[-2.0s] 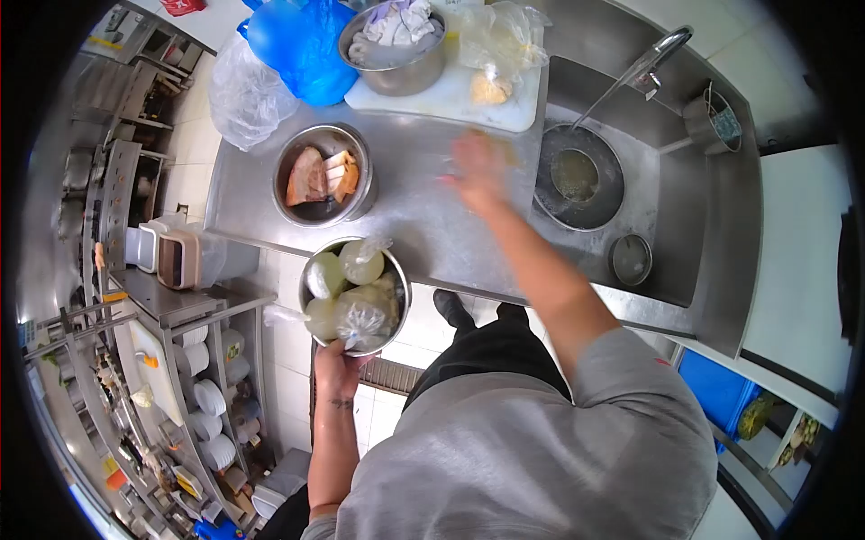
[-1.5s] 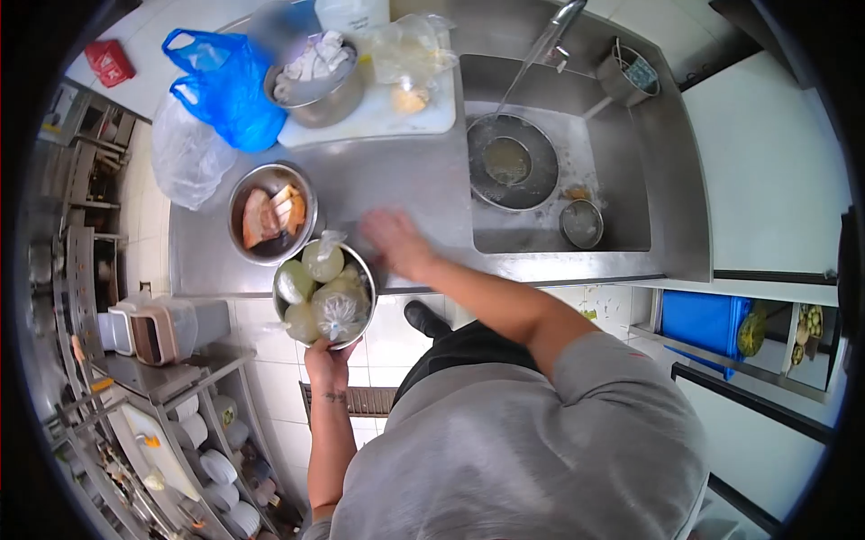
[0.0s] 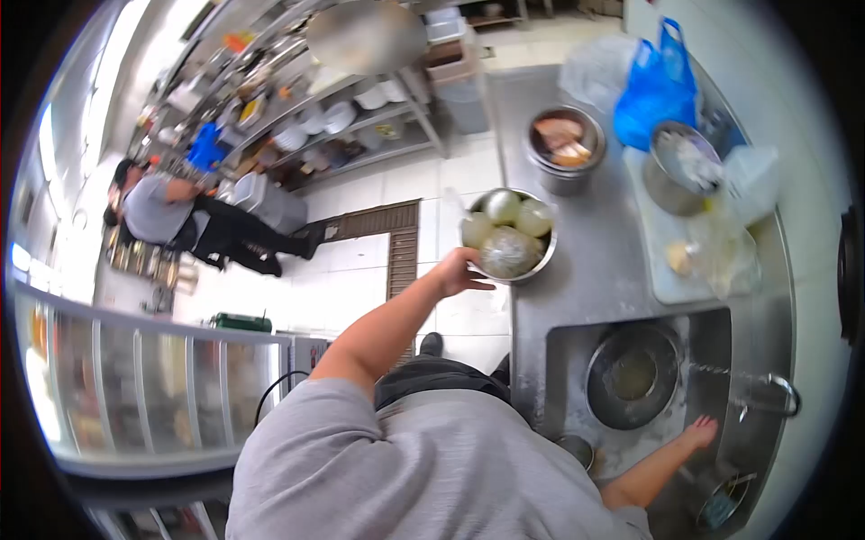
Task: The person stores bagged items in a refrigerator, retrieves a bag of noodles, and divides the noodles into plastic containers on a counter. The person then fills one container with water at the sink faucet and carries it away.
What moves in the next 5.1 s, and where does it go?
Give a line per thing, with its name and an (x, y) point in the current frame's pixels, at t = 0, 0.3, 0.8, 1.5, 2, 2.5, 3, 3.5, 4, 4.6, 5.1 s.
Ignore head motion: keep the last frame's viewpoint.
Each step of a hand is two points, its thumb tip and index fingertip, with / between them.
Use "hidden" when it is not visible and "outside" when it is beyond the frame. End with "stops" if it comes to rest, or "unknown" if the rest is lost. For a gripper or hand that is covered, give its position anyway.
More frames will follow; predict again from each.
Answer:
steel pot of bagged food: (508, 235) (500, 248) (419, 301) (325, 325) (358, 329) (373, 382) (404, 414) (303, 410) (162, 402) (118, 359) (123, 347)
glass refrigerator door: (155, 391) (155, 391) (155, 391) (155, 391) (136, 405) (131, 442) (157, 319) (155, 258) (137, 309) stops
left hand: (480, 263)/(492, 256) (475, 279)/(490, 271) (365, 335)/(369, 300) (184, 431)/(185, 440) (128, 468)/(134, 475) (136, 492)/(145, 499) (198, 426)/(192, 412) (207, 405)/(196, 401) (167, 435)/(139, 422) (113, 370)/(104, 380) (148, 401)/(143, 396)
right hand: (716, 423)/(713, 419) (599, 372)/(616, 365) (444, 314)/(440, 312) (332, 338)/(333, 334) (367, 351)/(367, 351) (383, 411)/(383, 407) (414, 442)/(416, 432) (305, 439)/(308, 424) (163, 409)/(171, 406) (113, 369)/(109, 352) (115, 353)/(114, 345)

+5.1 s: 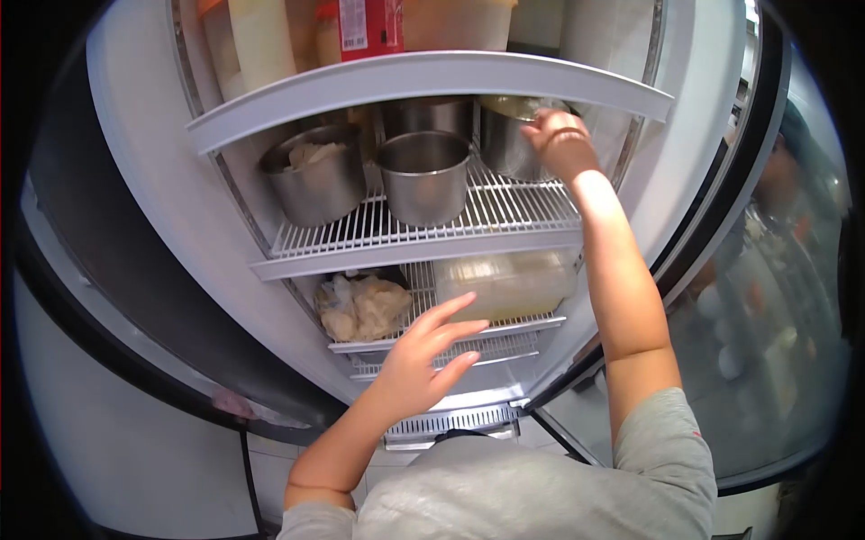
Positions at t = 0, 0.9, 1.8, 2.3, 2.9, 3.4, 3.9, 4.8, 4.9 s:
tied bag of dark sauce: hidden hidden (373, 276) (342, 349) (307, 450) (325, 500) (334, 505) (411, 533) (412, 537)
large clear lidded food box: (503, 285) (503, 285) (503, 285) (503, 285) (503, 285) (503, 285) (478, 278) (495, 275) (495, 275)
left hand: (477, 361)/(484, 327) (360, 375)/(354, 348) (351, 271)/(349, 263) (305, 251)/(312, 239) (290, 434)/(294, 435) (307, 490)/(306, 492) (327, 498)/(324, 501) (388, 532)/(390, 533) (387, 533)/(389, 534)
right hand: (525, 126)/(538, 119) (445, 179)/(448, 148) (397, 372)/(387, 359) (414, 265)/(414, 254) (362, 242)/(360, 240) (395, 308)/(400, 281) (488, 258)/(495, 255) (454, 337)/(452, 338) (450, 331)/(445, 335)

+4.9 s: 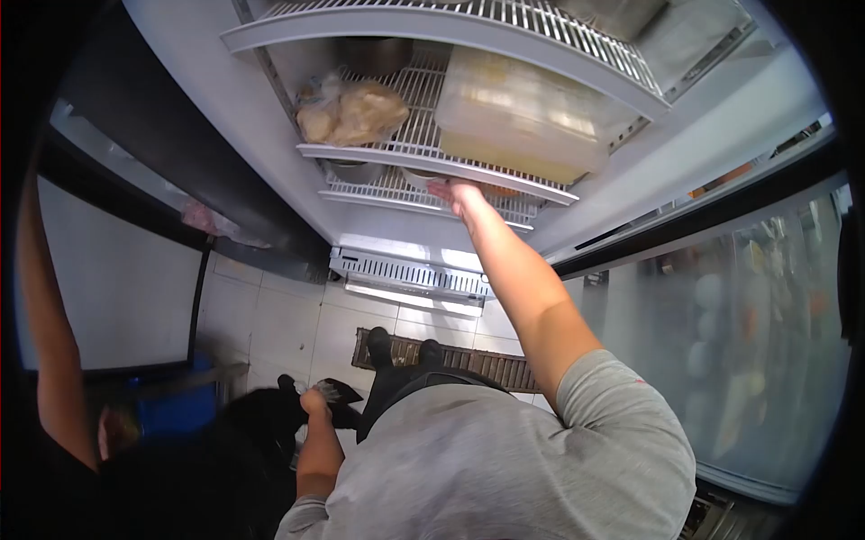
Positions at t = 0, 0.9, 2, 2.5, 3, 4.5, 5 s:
tied bag of dark sauce: (338, 394) (347, 356) (345, 367) (359, 363) (356, 363) stops
round white plastic tub: (424, 180) (502, 191) stops
steel pot of pale slices: (354, 171) (354, 171) (404, 179) (351, 169) stops
left hand: (315, 382)/(317, 384) (342, 357)/(342, 361) (342, 371)/(343, 373) (354, 367)/(354, 368) (351, 366)/(354, 370) stops
right hand: (445, 169)/(439, 172) (417, 261)/(420, 245) (427, 190)/(441, 185) (374, 200)/(384, 169) (435, 101)/(454, 82) (488, 223)/(498, 200) (504, 187)/(512, 185)

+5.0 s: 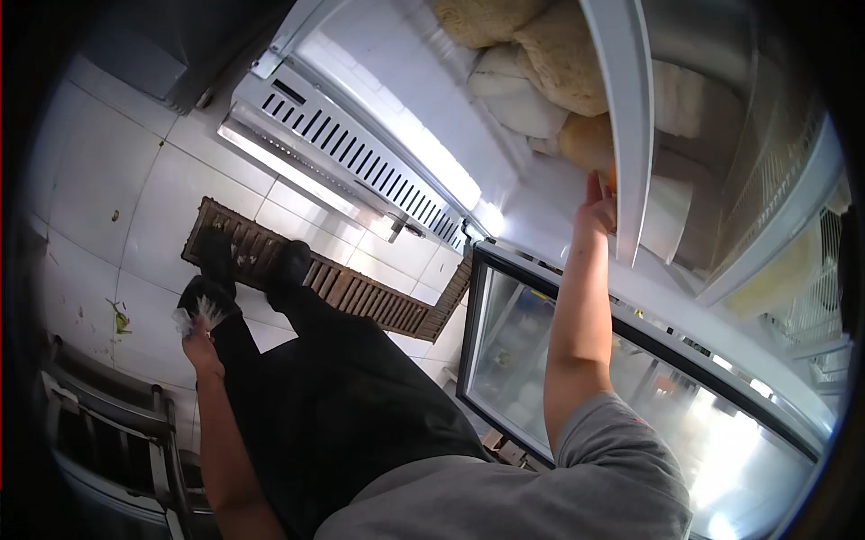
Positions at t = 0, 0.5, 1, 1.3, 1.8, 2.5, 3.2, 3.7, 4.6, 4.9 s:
glass refrigerator door: (649, 398) (649, 398) (649, 398) (649, 398) (649, 398) (649, 398) (649, 398) (557, 396) (790, 431) (778, 436)
tied bag of dark sauce: (205, 302) (198, 319) (162, 292) (179, 277) (358, 308) (427, 539) (492, 517) (475, 508) (430, 481) (402, 468)
tub with orange lid: (589, 146) (535, 214) (498, 341) (444, 408) (348, 497) outside outside outside outside hidden
small bag of noodles: hidden hidden hidden hidden hidden outside outside outside outside (529, 524)
left hand: (199, 316)/(202, 317) (187, 327)/(195, 330) (138, 294)/(137, 292) (172, 249)/(152, 231) (395, 291)/(400, 279) (443, 536)/(452, 530) (522, 514)/(516, 510) (557, 443)/(558, 436) (445, 480)/(444, 471) (409, 470)/(398, 469)
right hand: (622, 183)/(616, 180) (528, 249)/(528, 232) (501, 359)/(503, 369) (438, 432)/(438, 421) (338, 516)/(340, 509) outside outside outside outside (528, 532)/(530, 529)

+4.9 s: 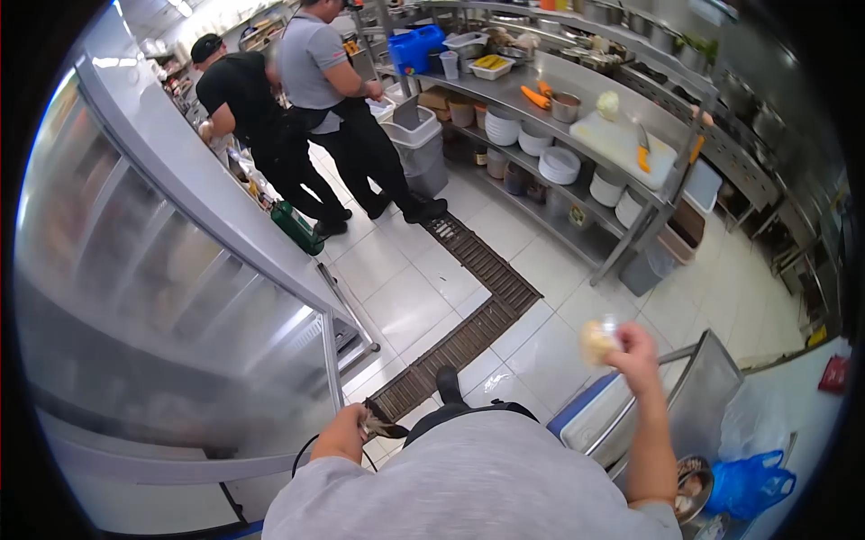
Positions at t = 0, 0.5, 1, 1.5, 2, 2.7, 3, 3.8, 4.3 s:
tied bag of dark sauce: (384, 427) (350, 362) (342, 231) (279, 167) (267, 152) (238, 147) (225, 158) (227, 155) (221, 140)
small bag of noodles: (599, 340) (512, 260) (473, 228) (300, 139) (234, 129) (282, 130) (323, 132) (326, 130) (296, 133)
left hand: (366, 423)/(363, 427) (342, 343)/(348, 355) (307, 217)/(313, 222) (255, 152)/(260, 155) (242, 144)/(247, 146) (217, 140)/(223, 140) (212, 150)/(216, 150) (210, 145)/(215, 145) (203, 131)/(207, 131)
right hand: (606, 357)/(615, 344) (545, 375)/(551, 371) (473, 225)/(479, 226) (303, 137)/(305, 136) (236, 131)/(238, 131) (287, 129)/(288, 127) (322, 130)/(323, 131) (324, 128)/(326, 126) (296, 132)/(297, 132)

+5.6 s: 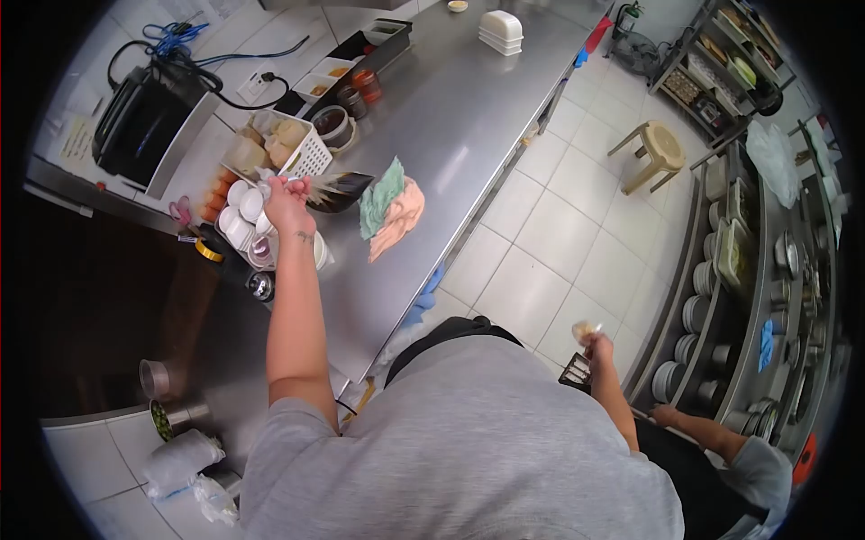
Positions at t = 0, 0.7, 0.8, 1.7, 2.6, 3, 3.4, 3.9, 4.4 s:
small bag of noodles: (585, 332) (550, 149) (518, 113) hidden (474, 103) (474, 103) (470, 104) (486, 84) (479, 60)
green and peach cloths: (391, 209) (415, 153) (417, 137) (419, 123) stops
white rectangular plastic container: (501, 26) (501, 26) (501, 26) (464, 67) (468, 54) stops
white rectangular plastic container: (500, 39) (500, 39) (500, 39) (460, 77) (463, 58) stops
white rectangular plastic container: (499, 46) (499, 46) (499, 46) (453, 93) (430, 67) (419, 81) stops
left hand: (272, 179)/(286, 180) (441, 171)/(422, 146) (445, 154)/(424, 132) (484, 50)/(469, 55) (450, 57)/(443, 66) (432, 83)/(419, 89) (472, 109)/(461, 109) (475, 84)/(465, 84) (476, 64)/(464, 59)
right hand: (588, 338)/(589, 336) (559, 156)/(560, 153) (531, 117)/(532, 114) (486, 33)/(474, 31) (479, 30)/(474, 29) (486, 70)/(474, 64) (485, 75)/(475, 71) (480, 80)/(472, 82) (471, 62)/(469, 58)

